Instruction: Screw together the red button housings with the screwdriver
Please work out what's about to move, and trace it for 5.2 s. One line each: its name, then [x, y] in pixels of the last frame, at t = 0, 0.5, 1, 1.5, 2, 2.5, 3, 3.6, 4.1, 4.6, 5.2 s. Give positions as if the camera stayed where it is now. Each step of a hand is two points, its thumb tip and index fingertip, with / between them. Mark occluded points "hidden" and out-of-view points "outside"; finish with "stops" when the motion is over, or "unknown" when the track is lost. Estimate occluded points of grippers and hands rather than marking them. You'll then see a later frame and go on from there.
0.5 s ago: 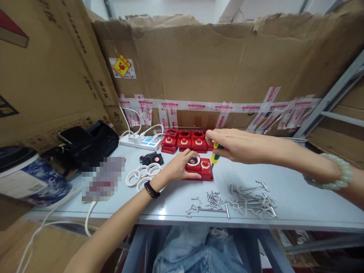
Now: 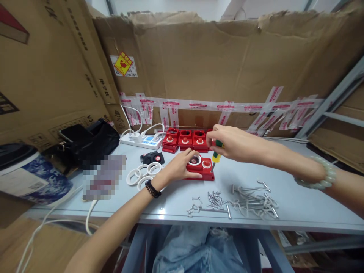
green and yellow screwdriver: [217, 155] [220, 155] [220, 154] [219, 155] [219, 155] [218, 154] [217, 153] [216, 152] [218, 153] [219, 153] [224, 150]
right hand: [213, 146]/[215, 149] [215, 145]/[219, 144] [215, 144]/[218, 145] [215, 147]/[215, 145] [217, 151]/[215, 148] [214, 147]/[214, 141] [214, 142]/[215, 143] [214, 141]/[215, 143] [217, 146]/[214, 142] [217, 141]/[218, 142] [222, 138]/[220, 138]

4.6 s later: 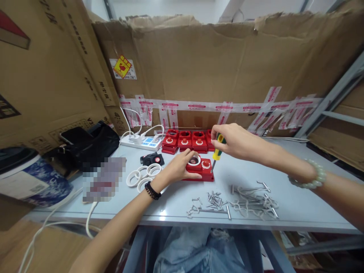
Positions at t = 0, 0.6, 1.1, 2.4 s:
green and yellow screwdriver: [218, 153] [222, 151] [231, 192] [229, 162]
red housing cover with white rings: [199, 165] [199, 165] [199, 165] [189, 145]
left hand: [202, 177]/[200, 159] [202, 177]/[200, 158] [202, 176]/[200, 159] [193, 153]/[187, 140]
right hand: [216, 142]/[217, 142] [220, 139]/[218, 139] [210, 170]/[216, 172] [214, 141]/[220, 144]

